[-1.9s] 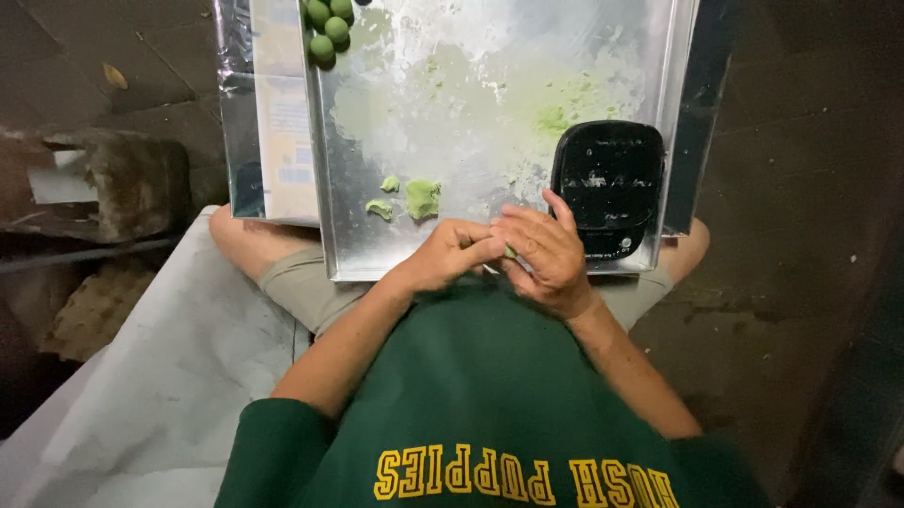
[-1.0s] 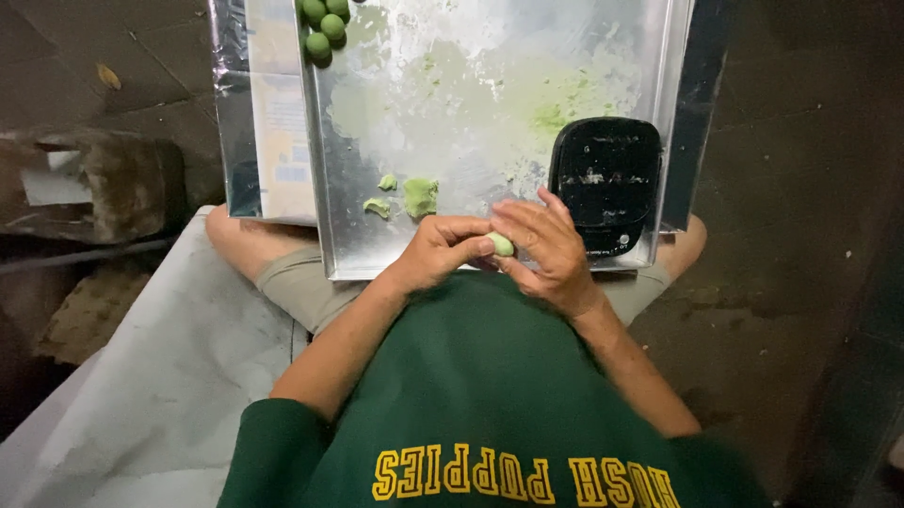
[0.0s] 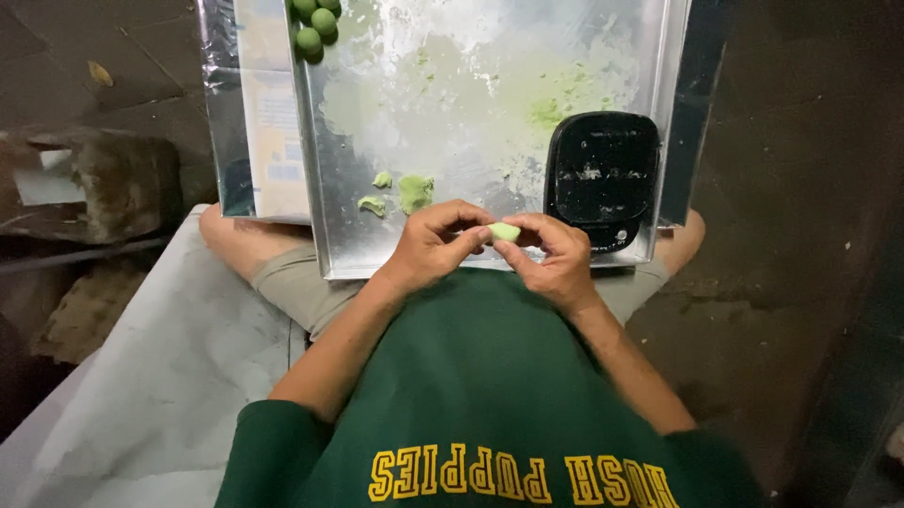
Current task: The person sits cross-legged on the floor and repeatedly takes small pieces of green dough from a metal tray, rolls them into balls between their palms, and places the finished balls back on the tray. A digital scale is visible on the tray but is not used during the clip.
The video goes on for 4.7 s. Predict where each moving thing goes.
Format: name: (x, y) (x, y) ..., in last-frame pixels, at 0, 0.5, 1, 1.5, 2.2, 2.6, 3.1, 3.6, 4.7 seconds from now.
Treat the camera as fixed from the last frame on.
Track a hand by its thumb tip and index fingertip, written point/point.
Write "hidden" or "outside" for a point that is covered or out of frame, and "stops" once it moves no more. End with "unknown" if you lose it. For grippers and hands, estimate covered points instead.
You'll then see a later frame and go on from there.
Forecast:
light green dough ball: (504, 231) (504, 233) (506, 234) (506, 239) (572, 190) (612, 191) (543, 219) (498, 235) (497, 235)
small scrap of green dough: hidden hidden (486, 227) (484, 239) hidden hidden (392, 192) stops
left hand: (489, 229)/(491, 218) (491, 241)/(491, 222) (488, 234)/(489, 223) (494, 239)/(491, 235) (410, 204)/(412, 206) (401, 202)/(403, 200) (495, 232)/(501, 212) (507, 246)/(512, 236) (505, 244)/(507, 243)
right hand: (496, 243)/(504, 220) (499, 242)/(505, 224) (498, 247)/(504, 223) (494, 256)/(499, 226) (561, 197)/(578, 178) (618, 191)/(628, 171) (530, 230)/(547, 205) (489, 251)/(495, 223) (499, 252)/(501, 225)

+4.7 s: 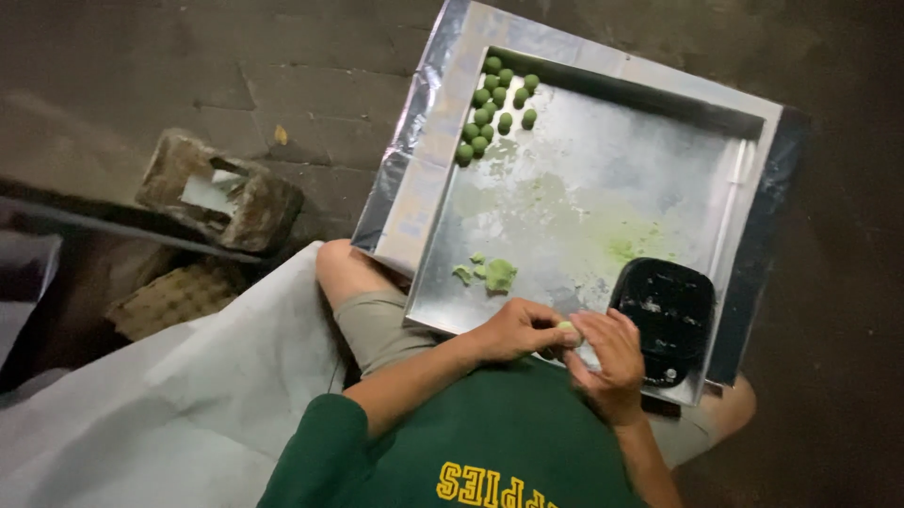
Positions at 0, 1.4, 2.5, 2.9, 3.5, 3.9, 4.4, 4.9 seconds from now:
light green dough ball: (566, 329) (584, 305) (576, 309) (583, 311) (586, 319) (576, 310) (567, 312) (574, 316)
left hand: (573, 337)/(573, 338) (571, 322)/(583, 293) (569, 309)/(580, 305) (572, 312)/(582, 302) (575, 326)/(587, 304) (565, 309)/(570, 304) (566, 312)/(575, 301) (571, 320)/(578, 302)
right hand: (564, 345)/(574, 321) (585, 316)/(582, 309) (579, 312)/(574, 326) (581, 313)/(578, 322) (580, 310)/(583, 324) (579, 315)/(581, 301) (564, 329)/(576, 302) (579, 325)/(582, 308)

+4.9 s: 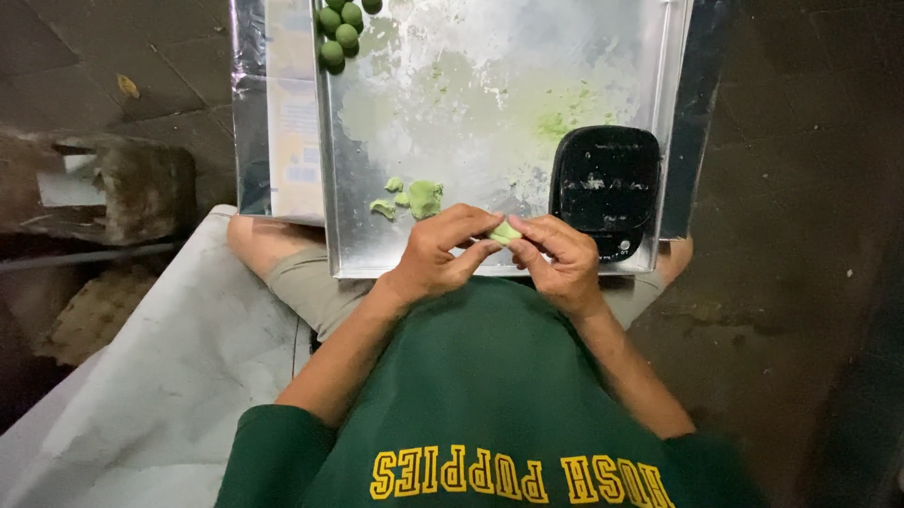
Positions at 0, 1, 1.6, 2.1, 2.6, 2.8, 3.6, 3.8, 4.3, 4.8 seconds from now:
left hand: (500, 239)/(502, 218) (499, 228)/(503, 220) (503, 237)/(510, 229) (510, 246)/(509, 228) (510, 246)/(510, 238) (509, 248)/(508, 230) (456, 160)/(514, 135) (472, 186)/(520, 124) (516, 205)/(528, 126) (484, 177)/(534, 123)
right hand: (511, 241)/(510, 221) (501, 240)/(511, 227) (494, 245)/(509, 235) (502, 242)/(508, 234) (519, 253)/(519, 227) (519, 247)/(520, 229) (469, 257)/(458, 226) (528, 265)/(499, 171) (566, 276)/(567, 131) (501, 294)/(524, 156)

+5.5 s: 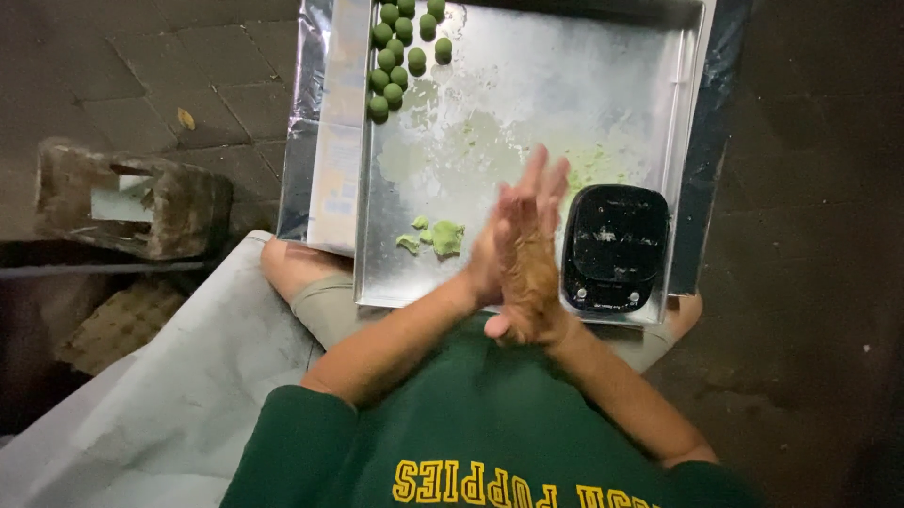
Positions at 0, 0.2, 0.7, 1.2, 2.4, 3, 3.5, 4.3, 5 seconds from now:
light green dough ball: hidden (523, 264) hidden hidden (501, 249) (538, 242) (528, 260) (523, 242) (515, 270)
left hand: (499, 194)/(538, 150) (501, 201)/(540, 157) (512, 271)/(531, 185) (477, 199)/(527, 155) (454, 184)/(540, 180) (518, 233)/(537, 206) (491, 258)/(478, 273) (498, 267)/(480, 276) (496, 282)/(476, 292)
right hand: (497, 331)/(518, 210) (540, 281)/(567, 174) (542, 282)/(557, 172) (503, 346)/(519, 218) (584, 244)/(593, 183) (530, 260)/(541, 225) (528, 264)/(523, 251) (527, 228)/(516, 251) (513, 281)/(510, 267)

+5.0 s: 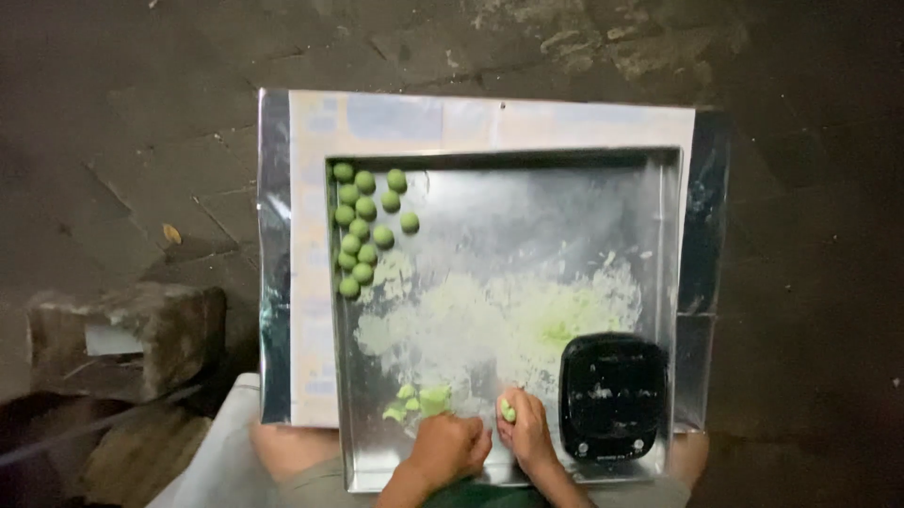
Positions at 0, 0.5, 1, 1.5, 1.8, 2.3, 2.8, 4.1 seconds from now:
light green dough ball: (507, 411) (502, 443) outside outside outside outside outside outside
left hand: (488, 437)/(469, 448) (475, 480)/(472, 462) outside outside outside outside outside outside
right hand: (506, 422)/(502, 411) (507, 442)/(490, 452) outside outside outside outside/(512, 506) outside outside

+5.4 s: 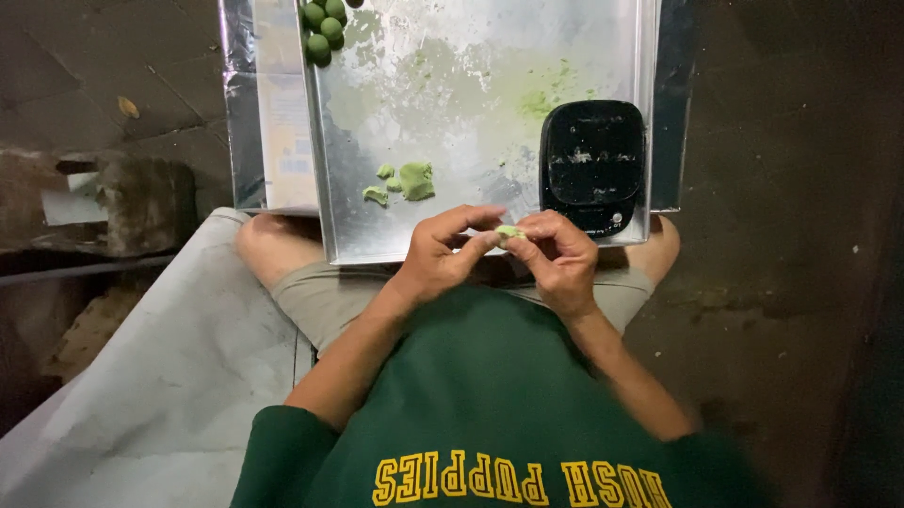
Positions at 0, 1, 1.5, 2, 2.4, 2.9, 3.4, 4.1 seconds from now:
left hand: (496, 233)/(504, 222) (497, 236)/(496, 220) (492, 231)/(495, 220) (494, 235)/(495, 220) (504, 246)/(502, 211) (509, 252)/(506, 231) (508, 258)/(506, 222) (505, 238)/(505, 210)
right hand: (504, 241)/(515, 235) (508, 240)/(511, 228) (505, 242)/(508, 226) (497, 247)/(508, 227) (502, 232)/(511, 218) (516, 228)/(517, 237) (494, 238)/(497, 251) (515, 219)/(501, 207)

